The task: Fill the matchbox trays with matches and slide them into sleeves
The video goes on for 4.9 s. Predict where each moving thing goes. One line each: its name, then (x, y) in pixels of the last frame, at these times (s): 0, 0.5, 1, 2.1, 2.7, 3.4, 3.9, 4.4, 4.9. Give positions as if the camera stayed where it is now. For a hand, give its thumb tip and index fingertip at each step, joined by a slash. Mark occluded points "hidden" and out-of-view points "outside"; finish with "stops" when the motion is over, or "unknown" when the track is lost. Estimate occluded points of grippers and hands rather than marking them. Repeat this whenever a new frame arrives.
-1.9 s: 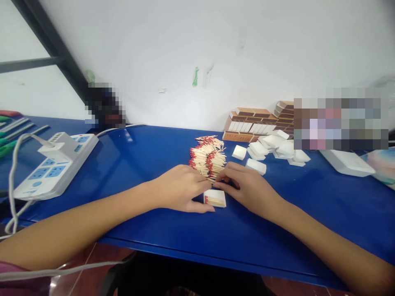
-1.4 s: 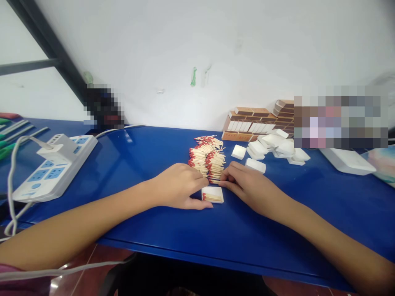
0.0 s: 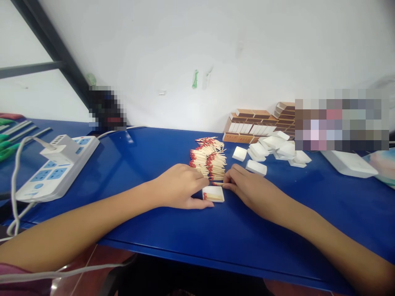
open white matchbox tray with matches: (214, 194) (212, 187) (212, 184) (212, 185) (213, 185) (213, 186) (213, 186) (213, 186) (215, 192)
small bunch of red-tipped matches: (218, 184) (222, 175) (223, 177) (222, 182) (221, 183) (221, 184) (221, 183) (219, 185) (214, 192)
left hand: (213, 205)/(200, 190) (213, 197)/(197, 185) (213, 193)/(199, 181) (213, 194)/(200, 182) (214, 196)/(199, 183) (214, 197)/(198, 184) (214, 197)/(198, 184) (214, 198)/(199, 184) (216, 203)/(202, 189)
right hand: (225, 183)/(229, 186) (232, 175)/(233, 179) (231, 177)/(234, 182) (228, 181)/(233, 186) (228, 182)/(232, 187) (228, 183)/(232, 188) (227, 183)/(231, 187) (227, 185)/(229, 189) (220, 190)/(222, 195)

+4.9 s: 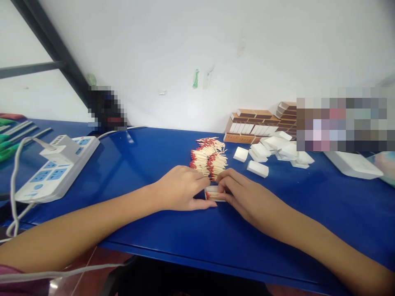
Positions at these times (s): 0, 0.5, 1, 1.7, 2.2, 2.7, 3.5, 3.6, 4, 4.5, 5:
right hand: (221, 192)/(222, 196) (220, 196)/(221, 199) (220, 197)/(224, 200) (232, 176)/(233, 179) (222, 182)/(223, 184) (224, 181)/(227, 183) (226, 183)/(231, 186) stops

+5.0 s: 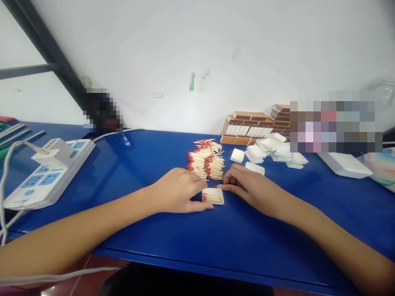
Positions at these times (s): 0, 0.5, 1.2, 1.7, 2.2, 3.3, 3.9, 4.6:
small bunch of red-tipped matches: (222, 187) (222, 185) (223, 186) (223, 184) (226, 185) (212, 193) stops
right hand: (224, 185)/(229, 188) (225, 183)/(230, 187) (224, 184)/(230, 187) (225, 184)/(231, 186) (226, 183)/(232, 188) (216, 190)/(220, 193) (214, 197)/(215, 199) (218, 194)/(220, 198)

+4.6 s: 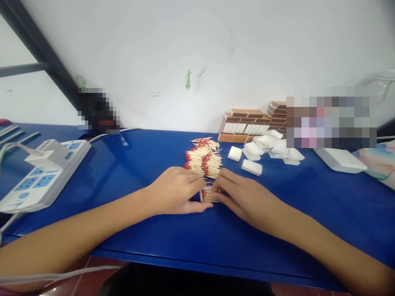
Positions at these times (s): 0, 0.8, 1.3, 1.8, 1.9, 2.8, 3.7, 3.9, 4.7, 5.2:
open white matchbox tray with matches: (211, 194) (213, 203) (210, 193) stops
red-tipped matchstick: hidden (219, 183) (220, 184) (213, 193) (213, 194) (214, 195) (211, 194) hidden hidden hidden
left hand: (213, 205)/(200, 191) (211, 215)/(201, 196) (211, 203)/(196, 190) (212, 207)/(200, 192) stops
right hand: (215, 193)/(218, 196) (226, 183)/(229, 183) (228, 182)/(231, 186) (222, 193)/(227, 197) (222, 195)/(229, 200) (222, 193)/(231, 197) (220, 192)/(221, 198) (221, 187)/(223, 192) (214, 197)/(214, 198) (215, 195)/(222, 198)

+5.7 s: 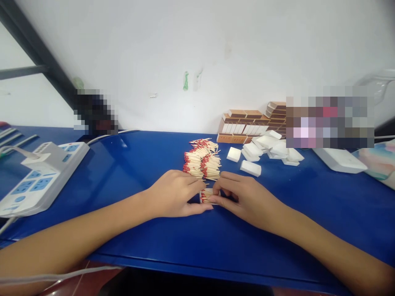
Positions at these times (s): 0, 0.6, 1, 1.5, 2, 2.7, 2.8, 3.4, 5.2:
right hand: (212, 197)/(218, 199) (214, 197)/(215, 199) (218, 185)/(222, 188) (218, 184)/(219, 186) (210, 204)/(212, 208) (214, 197)/(217, 200) (214, 198)/(218, 200) (217, 201)/(220, 204) unknown

